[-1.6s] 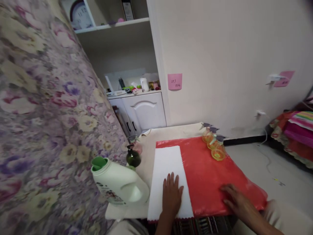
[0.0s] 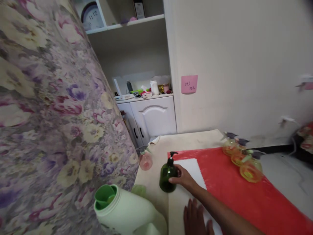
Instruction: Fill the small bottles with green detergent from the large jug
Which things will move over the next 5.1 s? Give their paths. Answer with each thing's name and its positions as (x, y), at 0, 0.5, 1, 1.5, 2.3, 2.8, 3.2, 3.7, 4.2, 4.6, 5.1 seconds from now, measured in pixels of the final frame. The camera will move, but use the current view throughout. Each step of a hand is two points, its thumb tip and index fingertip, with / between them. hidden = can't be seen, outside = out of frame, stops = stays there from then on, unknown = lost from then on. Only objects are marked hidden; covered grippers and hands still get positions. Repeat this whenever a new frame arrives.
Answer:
dark green round bottle: (168, 178) (244, 217) (248, 229) outside outside outside outside outside outside outside outside
black pump head with tube: (172, 158) (247, 190) (248, 205) (244, 215) (259, 234) (278, 233) outside outside outside outside outside
right hand: (170, 181)/(170, 167) (239, 221)/(236, 192) outside/(240, 203) outside/(248, 212) outside/(248, 216) outside/(251, 217) outside/(255, 227) outside/(256, 227) outside outside outside

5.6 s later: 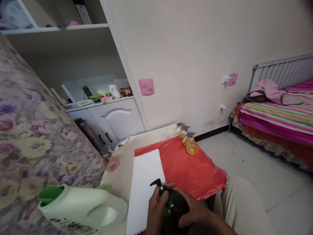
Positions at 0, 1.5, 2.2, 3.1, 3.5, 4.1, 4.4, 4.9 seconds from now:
dark green round bottle: (175, 210) (177, 215) (175, 213) (177, 218) (178, 220) (178, 219) (176, 218) (176, 220)
left hand: (168, 191)/(170, 186) (167, 191)/(171, 188) (167, 190)/(167, 183) (167, 192)/(170, 188) (163, 190)/(170, 186) (162, 190)/(169, 186) (166, 191)/(167, 189) (164, 192)/(165, 186)
right hand: (181, 234)/(167, 188) (187, 232)/(168, 192) (179, 229)/(169, 189) outside/(169, 190) (188, 231)/(168, 199) (187, 232)/(168, 197) (182, 234)/(168, 193) outside/(169, 197)

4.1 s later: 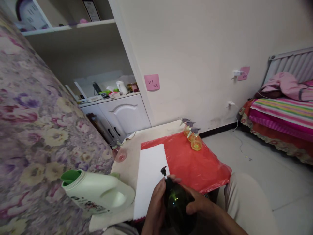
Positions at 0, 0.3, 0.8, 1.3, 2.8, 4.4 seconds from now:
dark green round bottle: (180, 206) (178, 205) (178, 207) (178, 205) (177, 171) (177, 174)
black pump head with tube: (165, 174) (162, 174) (164, 175) (160, 175) (150, 176) (195, 163)
left hand: (165, 179)/(172, 176) (169, 180)/(170, 179) (168, 181)/(168, 176) (163, 179)/(164, 172) (153, 176)/(149, 171) (166, 186)/(166, 177)
right hand: (188, 216)/(171, 186) (183, 218)/(171, 183) (185, 220)/(171, 186) (184, 222)/(174, 186) (181, 179)/(184, 160) (198, 166)/(197, 163)

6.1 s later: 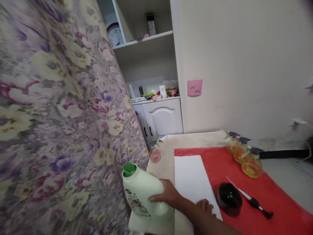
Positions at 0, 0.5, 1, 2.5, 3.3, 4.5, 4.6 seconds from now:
large pale green detergent jug: (146, 195) (145, 199) (220, 198) outside outside hidden hidden
left hand: (214, 217)/(214, 208) (212, 215)/(213, 207) (216, 207)/(212, 197) (236, 187)/(235, 177) (237, 188)/(236, 179) (237, 184)/(240, 178) (237, 184)/(239, 178)
right hand: (150, 204)/(149, 187) (146, 206)/(150, 188) (230, 205)/(223, 183) outside/(286, 176) (307, 200)/(274, 173) unknown

